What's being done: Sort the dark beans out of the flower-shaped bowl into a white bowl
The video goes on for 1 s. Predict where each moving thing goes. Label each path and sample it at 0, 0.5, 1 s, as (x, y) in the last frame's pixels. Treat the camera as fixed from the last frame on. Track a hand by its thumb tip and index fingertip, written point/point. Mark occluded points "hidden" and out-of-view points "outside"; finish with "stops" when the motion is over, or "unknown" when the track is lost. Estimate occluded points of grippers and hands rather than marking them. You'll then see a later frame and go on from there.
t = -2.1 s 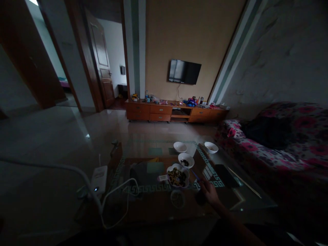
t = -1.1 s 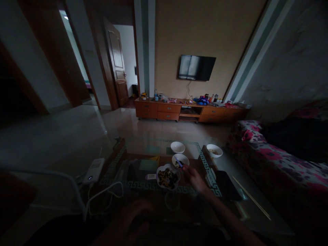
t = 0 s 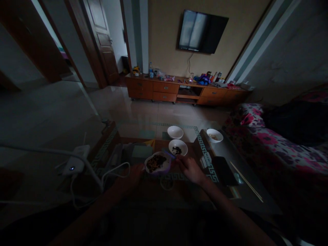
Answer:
flower-shaped bowl with handle: (158, 163) (161, 165) (164, 169)
left hand: (142, 170)/(144, 169) (148, 176)/(148, 174) (164, 209)/(163, 187)
right hand: (176, 160)/(174, 164) (177, 166)/(176, 166) unknown

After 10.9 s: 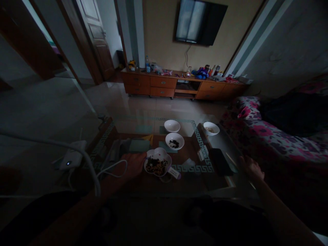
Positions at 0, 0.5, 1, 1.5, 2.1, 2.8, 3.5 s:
small purple spoon: (149, 157) (150, 157) (150, 157) (151, 157) (150, 156) (166, 142) (155, 165)
left hand: (144, 159)/(145, 158) (144, 160)/(146, 159) (144, 160)/(146, 159) (145, 161)/(146, 160) (145, 159)/(145, 159) (162, 143)/(162, 144) (152, 168)/(155, 167)

